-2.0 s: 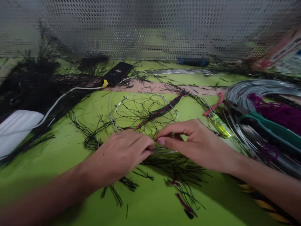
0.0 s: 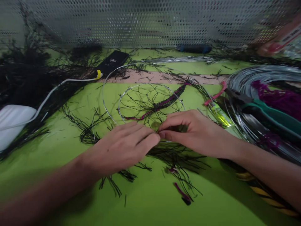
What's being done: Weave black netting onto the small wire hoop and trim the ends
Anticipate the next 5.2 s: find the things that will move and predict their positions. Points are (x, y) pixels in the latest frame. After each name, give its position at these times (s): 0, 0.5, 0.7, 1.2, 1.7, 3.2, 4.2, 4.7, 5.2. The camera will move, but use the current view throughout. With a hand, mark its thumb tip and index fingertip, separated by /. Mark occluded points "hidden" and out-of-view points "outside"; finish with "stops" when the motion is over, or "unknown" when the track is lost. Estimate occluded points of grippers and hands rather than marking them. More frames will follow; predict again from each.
short piece of silver wire: hidden hidden hidden hidden (158, 116) (158, 134) (156, 142) stops
left hand: (149, 139)/(153, 141) (153, 140)/(154, 139) (149, 138)/(153, 137) (150, 143)/(155, 139) (148, 139)/(151, 138) (156, 136)/(161, 132) (147, 134)/(150, 136) (144, 141)/(151, 138) (145, 140)/(149, 134)
right hand: (160, 133)/(160, 139) (161, 133)/(159, 140) (163, 127)/(157, 130) (161, 130)/(155, 128) (168, 145)/(153, 121) (156, 145)/(156, 127) (155, 156)/(149, 118) stops

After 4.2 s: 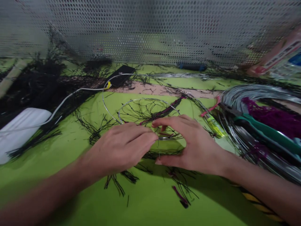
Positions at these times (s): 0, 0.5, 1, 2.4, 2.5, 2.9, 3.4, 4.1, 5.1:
short piece of silver wire: (159, 146) (158, 146) (158, 144) (159, 146) (159, 143) (162, 147) (162, 140) (163, 134) hidden
left hand: (151, 139)/(153, 140) (148, 144)/(155, 142) (149, 143)/(153, 139) (148, 143)/(148, 146) (148, 143)/(147, 146) (148, 144)/(149, 148) (159, 145)/(156, 142) (159, 139)/(160, 142) (151, 145)/(156, 147)
right hand: (157, 159)/(153, 125) (155, 158)/(153, 126) (157, 158)/(153, 126) (160, 153)/(155, 125) (159, 153)/(154, 125) (157, 157)/(158, 131) (163, 143)/(162, 138) (167, 135)/(160, 133) (165, 139)/(158, 142)

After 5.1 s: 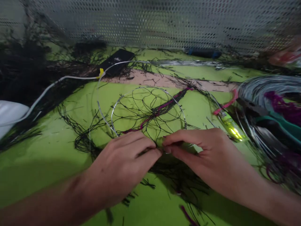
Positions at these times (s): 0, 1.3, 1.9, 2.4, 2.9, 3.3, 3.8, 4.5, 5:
small wire hoop with black netting: (149, 117) (156, 117) (156, 117) (155, 118) (155, 117) (155, 118) (154, 118) (152, 120) (152, 120)
left hand: (153, 152)/(159, 154) (157, 158)/(154, 163) (147, 161)/(152, 161) (139, 177)/(158, 167) (154, 156)/(154, 160) (159, 156)/(160, 157) (157, 153)/(159, 158) (155, 149)/(156, 154) (156, 152)/(159, 155)
right hand: (171, 144)/(162, 149) (169, 147)/(162, 153) (168, 147)/(160, 151) (166, 147)/(160, 151) (166, 150)/(158, 155) (168, 150)/(158, 153) (169, 151)/(158, 155) (172, 166)/(166, 176) (170, 154)/(163, 156)

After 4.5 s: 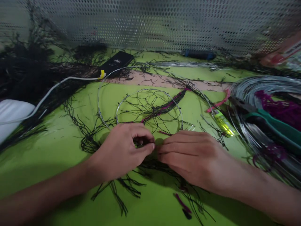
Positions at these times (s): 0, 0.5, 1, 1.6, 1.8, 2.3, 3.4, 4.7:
small wire hoop with black netting: (149, 117) (149, 116) (148, 117) (149, 117) (152, 116) (153, 114) (149, 110) (145, 114)
left hand: (152, 143)/(153, 148) (153, 145)/(155, 148) (150, 150)/(155, 149) (147, 150)/(151, 156) (152, 149)/(152, 154) (145, 156)/(155, 155) (148, 142)/(151, 147) (149, 161)/(155, 155)
right hand: (167, 157)/(162, 167) (165, 147)/(159, 149) (169, 149)/(164, 150) (167, 147)/(165, 152) (169, 147)/(167, 152) (170, 145)/(167, 151) (169, 146)/(166, 150) (169, 143)/(163, 147)

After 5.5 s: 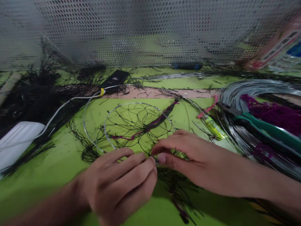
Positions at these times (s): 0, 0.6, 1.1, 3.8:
small wire hoop with black netting: (140, 131) (138, 132) (138, 138) (153, 138)
left hand: (148, 182)/(154, 175) (150, 205)/(153, 181) (145, 197)/(158, 186) (161, 153)/(167, 154)
right hand: (159, 154)/(153, 156) (156, 159)/(151, 160) (156, 154)/(149, 156) unknown

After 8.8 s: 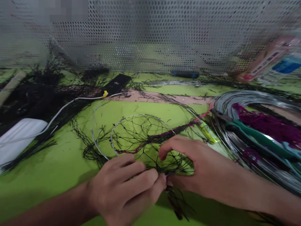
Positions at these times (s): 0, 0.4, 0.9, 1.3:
left hand: (158, 177)/(160, 177) (153, 177)/(155, 177) (148, 176)/(153, 172) (147, 170)/(147, 179)
right hand: (170, 173)/(162, 159) (162, 159)/(160, 166) (157, 162)/(157, 167) (154, 156)/(152, 167)

